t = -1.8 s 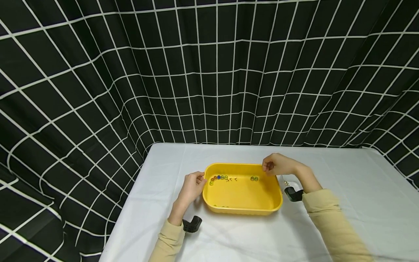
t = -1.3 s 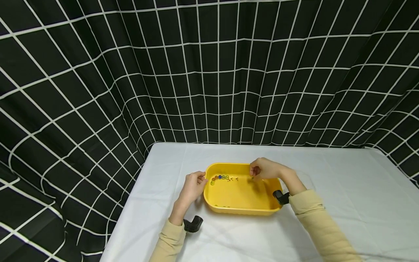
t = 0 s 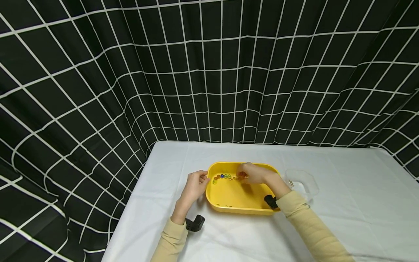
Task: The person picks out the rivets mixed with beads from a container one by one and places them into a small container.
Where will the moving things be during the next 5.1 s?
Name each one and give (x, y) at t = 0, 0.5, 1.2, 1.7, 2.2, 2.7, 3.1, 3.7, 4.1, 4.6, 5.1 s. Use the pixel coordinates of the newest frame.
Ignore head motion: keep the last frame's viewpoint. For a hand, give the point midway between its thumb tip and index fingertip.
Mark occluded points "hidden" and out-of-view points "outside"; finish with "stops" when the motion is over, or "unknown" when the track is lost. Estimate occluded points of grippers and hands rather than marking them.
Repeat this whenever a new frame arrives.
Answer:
small metal rivet: (239, 178) hidden hidden hidden (236, 186) (238, 186) (241, 186) (248, 185) (252, 182) (258, 180) (265, 179)
right hand: (243, 180) (245, 182) (242, 185) (241, 186) (242, 187) (245, 187) (247, 187) (254, 183) (259, 181) (265, 180) (271, 178)

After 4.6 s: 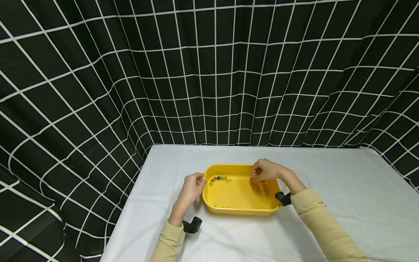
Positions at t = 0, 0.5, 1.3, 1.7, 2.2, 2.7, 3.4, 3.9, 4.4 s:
small metal rivet: (253, 180) (260, 180) (269, 176) (276, 177) (282, 176) (287, 177) hidden hidden hidden
right hand: (260, 180) (265, 178) (275, 176) (282, 176) (287, 176) (292, 177) (291, 176) (282, 173) (272, 172)

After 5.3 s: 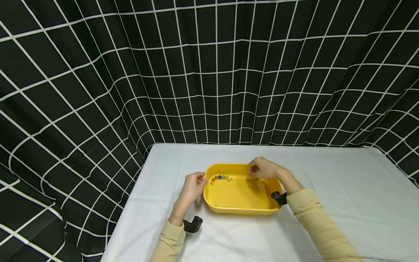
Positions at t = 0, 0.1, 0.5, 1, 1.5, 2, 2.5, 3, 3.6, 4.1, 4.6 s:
small metal rivet: (231, 179) (231, 179) (231, 179) (231, 179) (231, 179) hidden hidden hidden (234, 188) stops
right hand: (254, 177) (252, 177) (246, 178) (240, 178) (237, 181) (236, 181) (237, 184) (238, 188) (241, 190) stops

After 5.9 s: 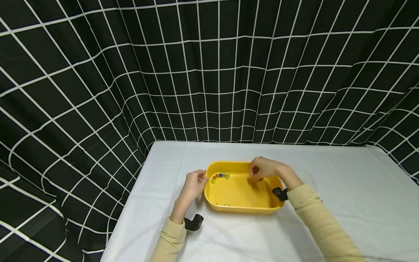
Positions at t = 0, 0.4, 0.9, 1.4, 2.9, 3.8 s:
small metal rivet: (251, 178) (258, 176) (264, 174) (270, 172) (287, 173) hidden
right hand: (258, 179) (264, 177) (270, 175) (276, 173) (293, 174) (293, 174)

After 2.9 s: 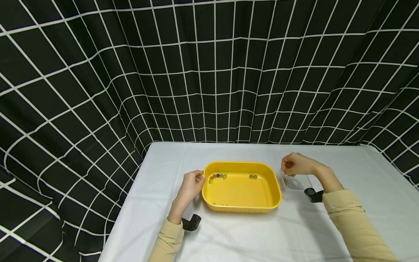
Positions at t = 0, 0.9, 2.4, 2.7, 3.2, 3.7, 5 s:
right hand: (289, 173) (289, 173) (258, 171) (253, 173) (245, 175) (237, 177) (228, 181)

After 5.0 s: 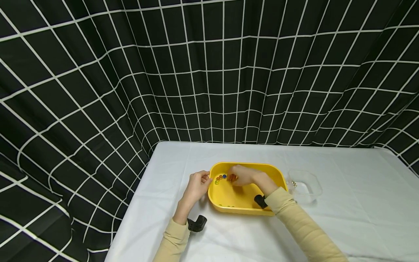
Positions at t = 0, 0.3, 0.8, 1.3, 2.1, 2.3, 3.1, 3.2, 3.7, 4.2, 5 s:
small metal rivet: hidden hidden hidden hidden (239, 190) (239, 190) (244, 186) (245, 184) (253, 181) (261, 179) (283, 177)
right hand: (235, 182) (236, 183) (240, 185) (243, 188) (246, 191) (246, 190) (252, 186) (253, 185) (259, 182) (268, 179) (288, 176)

